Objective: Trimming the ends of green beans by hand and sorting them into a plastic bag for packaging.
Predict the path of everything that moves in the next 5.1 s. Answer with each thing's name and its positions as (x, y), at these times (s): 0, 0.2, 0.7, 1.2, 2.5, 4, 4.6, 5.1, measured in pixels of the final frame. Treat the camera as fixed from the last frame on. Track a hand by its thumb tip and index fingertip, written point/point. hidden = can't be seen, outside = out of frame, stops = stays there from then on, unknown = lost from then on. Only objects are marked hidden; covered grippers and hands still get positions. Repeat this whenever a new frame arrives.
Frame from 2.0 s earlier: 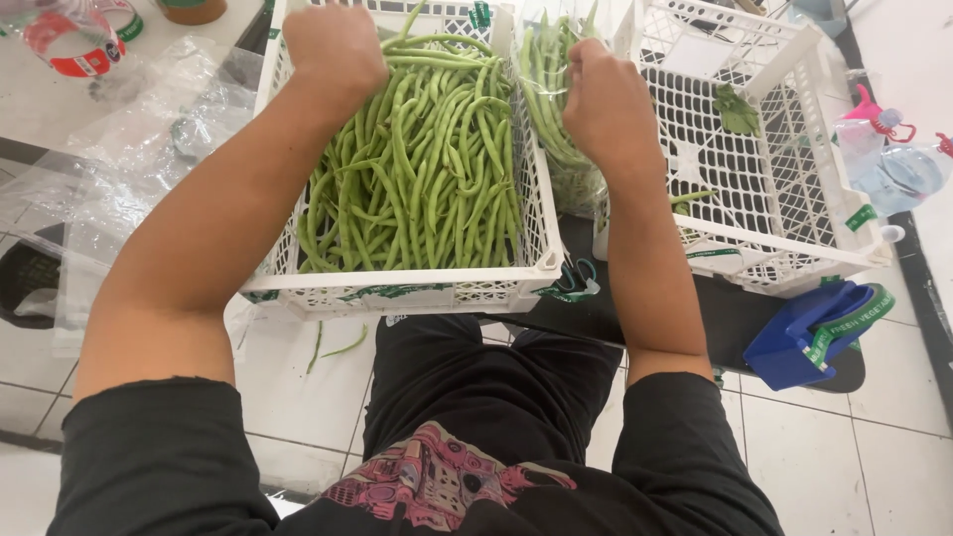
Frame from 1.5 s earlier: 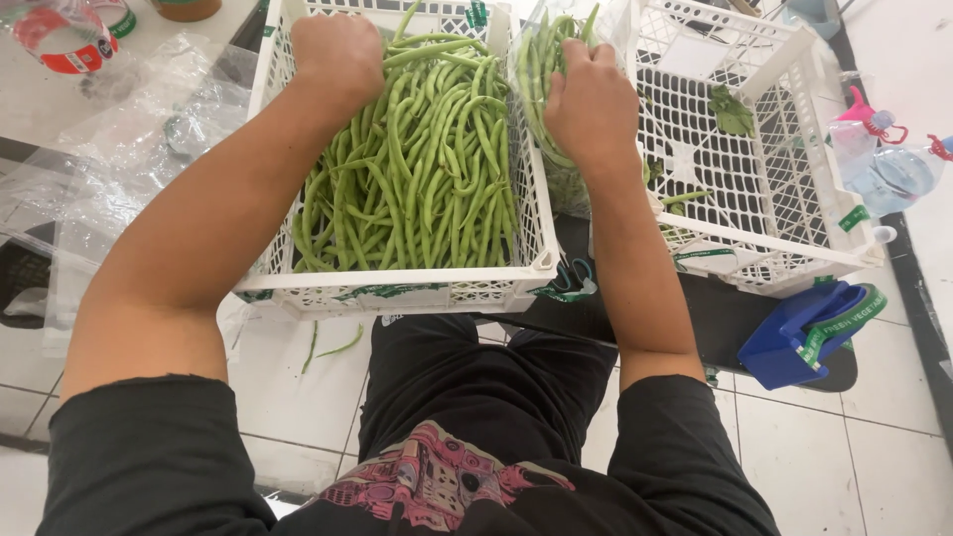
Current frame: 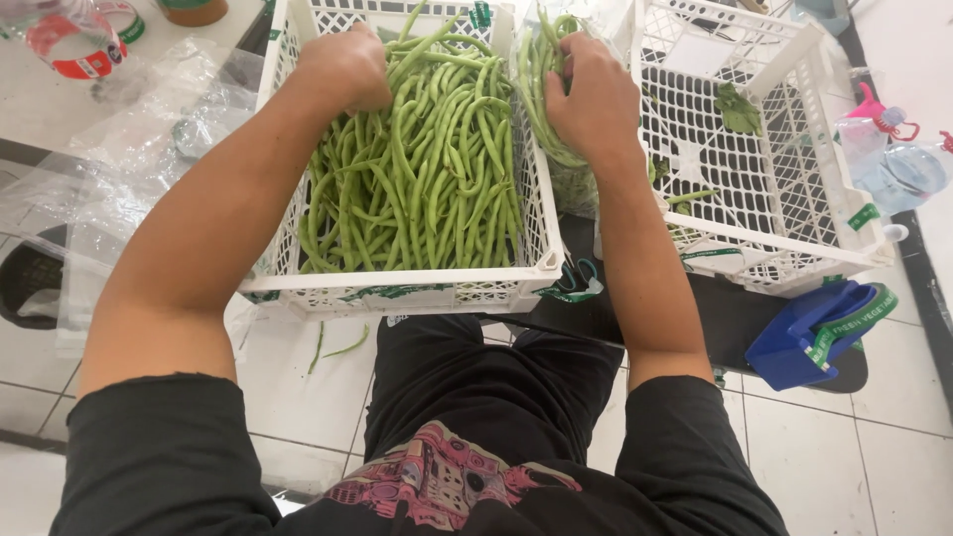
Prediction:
green bean: hidden hidden hidden hidden (417, 109) (467, 78) (446, 75) (435, 86)
left hand: (363, 95)/(352, 60) (353, 76)/(337, 26) (427, 83)/(405, 34) (363, 104)/(351, 110) (427, 350)/(445, 357) (483, 20)/(494, 43) (454, 26)/(470, 52) (447, 13)/(465, 43)
right hand: (552, 76)/(554, 69) (552, 77)/(553, 68) (551, 77)/(555, 67) (550, 74)/(567, 77) (435, 150)/(426, 153) (451, 106)/(450, 125) (431, 137)/(456, 161) (431, 148)/(445, 170)

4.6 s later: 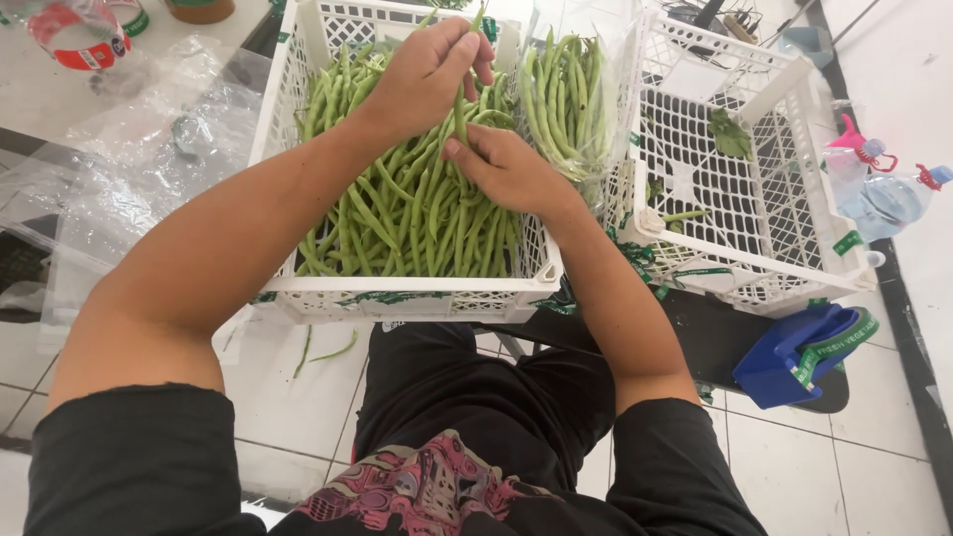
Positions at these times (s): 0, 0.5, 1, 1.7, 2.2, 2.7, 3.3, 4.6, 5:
green bean: (463, 86) (451, 96) (454, 100) (456, 97) (465, 82) (477, 75) (480, 71) (483, 61) (482, 61)
left hand: (475, 39)/(488, 65) (470, 27)/(484, 57) (476, 43)/(489, 67) (478, 42)/(492, 41) (492, 57)/(483, 99) (495, 76)/(489, 103) (495, 71)/(489, 106) (495, 92)/(499, 111) (502, 94)/(459, 138)
right hand: (444, 145)/(467, 170) (443, 156)/(455, 179) (447, 156)/(448, 182) (445, 161)/(448, 182) (448, 145)/(467, 175) (463, 123)/(455, 151) (462, 127)/(461, 154) (470, 111)/(454, 140) (464, 115)/(484, 156)

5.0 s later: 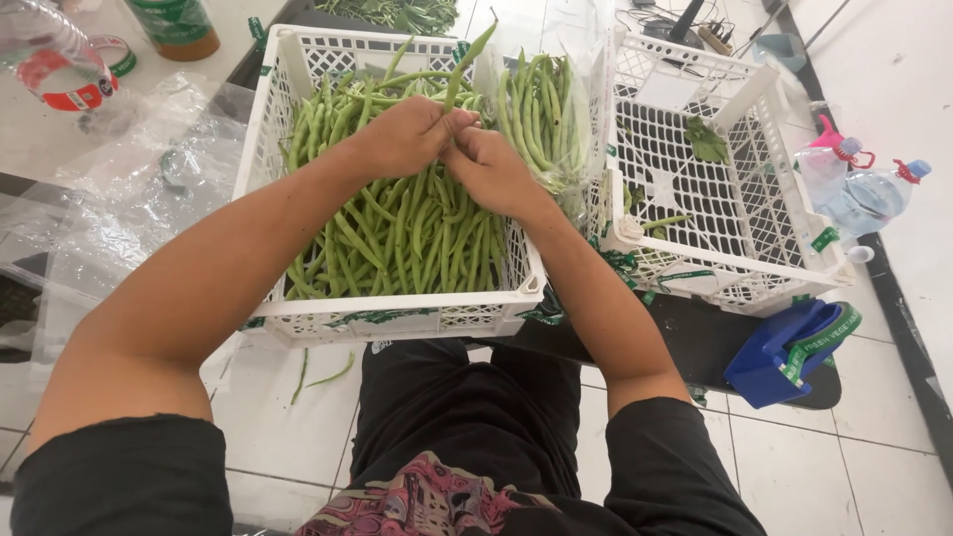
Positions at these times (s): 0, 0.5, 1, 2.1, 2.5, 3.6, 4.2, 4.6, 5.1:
green bean: (453, 86) (445, 80) (450, 83) (441, 96) (443, 77) (469, 98) (469, 96) (463, 94) (461, 89)
left hand: (473, 116)/(436, 160) (466, 101)/(453, 140) (466, 108)/(440, 156) (461, 95)/(484, 97) (456, 86)/(480, 71) (461, 123)/(451, 129) (463, 120)/(452, 135) (458, 111)/(450, 124) (456, 107)/(452, 117)
right hand: (438, 138)/(461, 176) (440, 132)/(438, 167) (436, 147)/(453, 168) (433, 149)/(448, 170) (441, 135)/(426, 117) (449, 149)/(444, 171) stops

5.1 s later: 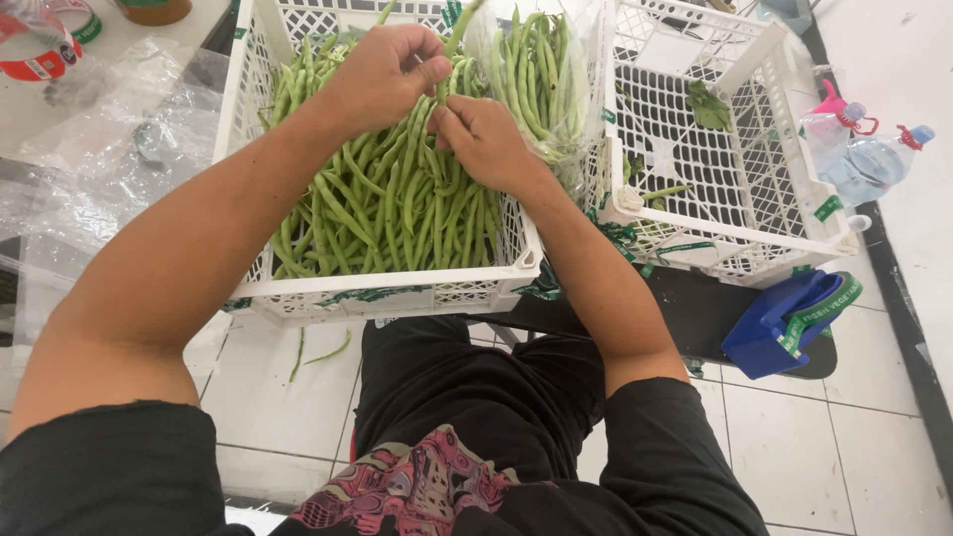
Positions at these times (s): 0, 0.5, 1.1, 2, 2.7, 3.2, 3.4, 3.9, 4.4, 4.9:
green bean: (451, 48) (440, 52) (425, 43) (433, 41) (460, 42) (458, 40) (458, 40) (456, 35) (453, 30) (448, 30)
left hand: (446, 68)/(442, 80) (440, 61)/(433, 77) (426, 38)/(412, 67) (435, 41)/(420, 72) (450, 59)/(429, 83) (444, 73)/(438, 80) (447, 75)/(440, 81) (451, 74)/(438, 81) (453, 56)/(442, 77) (451, 53)/(442, 70)
right hand: (438, 111)/(435, 142) (452, 105)/(430, 135) (433, 106)/(429, 142) (431, 112)/(434, 148) (427, 119)/(441, 147) (434, 102)/(438, 137) (433, 105)/(436, 136) (440, 97)/(438, 126) (446, 90)/(439, 123) (444, 91)/(440, 119)

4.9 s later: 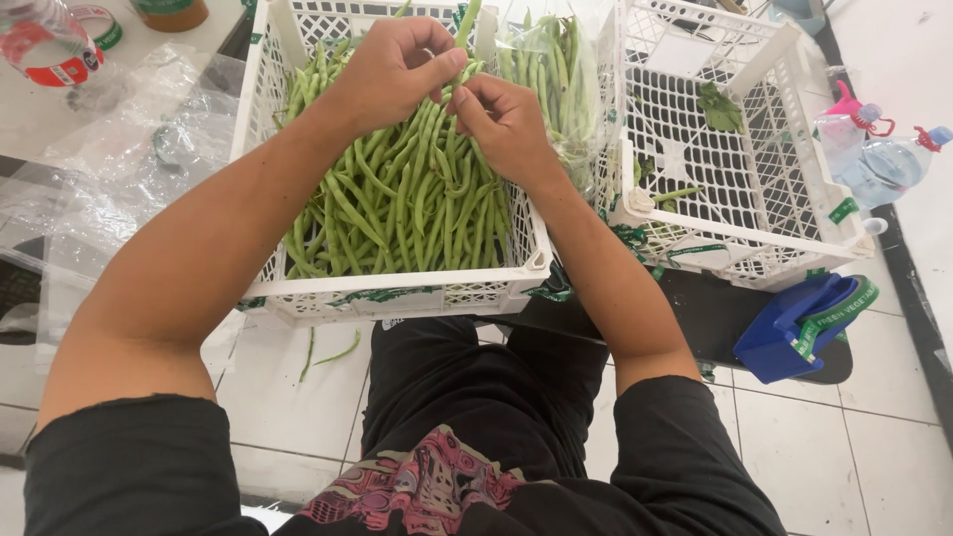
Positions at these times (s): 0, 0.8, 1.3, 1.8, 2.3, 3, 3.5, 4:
green bean: (463, 33) (470, 41) (480, 50) (461, 40) (464, 50) (479, 66) stops
left hand: (466, 55)/(456, 72) (475, 69)/(458, 86) (474, 70)/(471, 73) (477, 72)/(446, 90) (481, 74)/(443, 102) (489, 94)/(462, 123) (485, 86)/(467, 113) (484, 90)/(470, 114)
right hand: (458, 93)/(454, 120) (449, 99)/(458, 130) (445, 95)/(453, 107) (441, 108)/(453, 119) (428, 122)/(466, 150) (432, 127)/(437, 152) (432, 127)/(420, 149) (434, 123)/(425, 151)

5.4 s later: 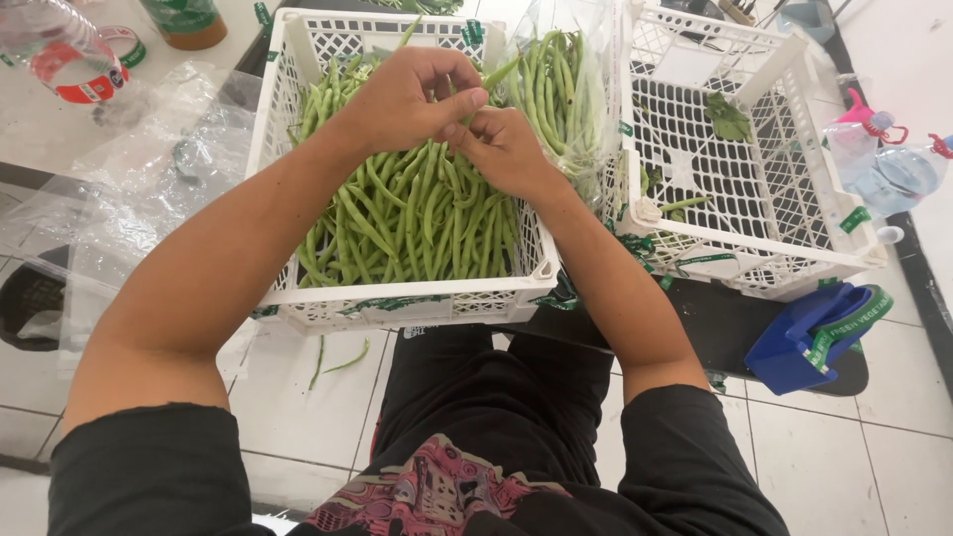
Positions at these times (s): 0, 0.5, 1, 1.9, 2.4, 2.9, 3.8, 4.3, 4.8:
green bean: (487, 86) (486, 81) (488, 77) (483, 80) (472, 88) (473, 92) (456, 112) (448, 106) (448, 106)
left hand: (486, 95)/(477, 107) (483, 96)/(477, 113) (480, 94)/(481, 106) (484, 93)/(476, 106) (483, 92)/(461, 108) (483, 98)/(453, 112) (474, 63)/(450, 79) (469, 50)/(451, 68) (462, 39)/(461, 46)
right hand: (446, 126)/(441, 148) (446, 127)/(439, 145) (451, 117)/(451, 145) (460, 105)/(457, 144) (457, 114)/(449, 144) (463, 118)/(453, 145) (428, 142)/(426, 175) (432, 147)/(440, 187) (432, 148)/(440, 186)

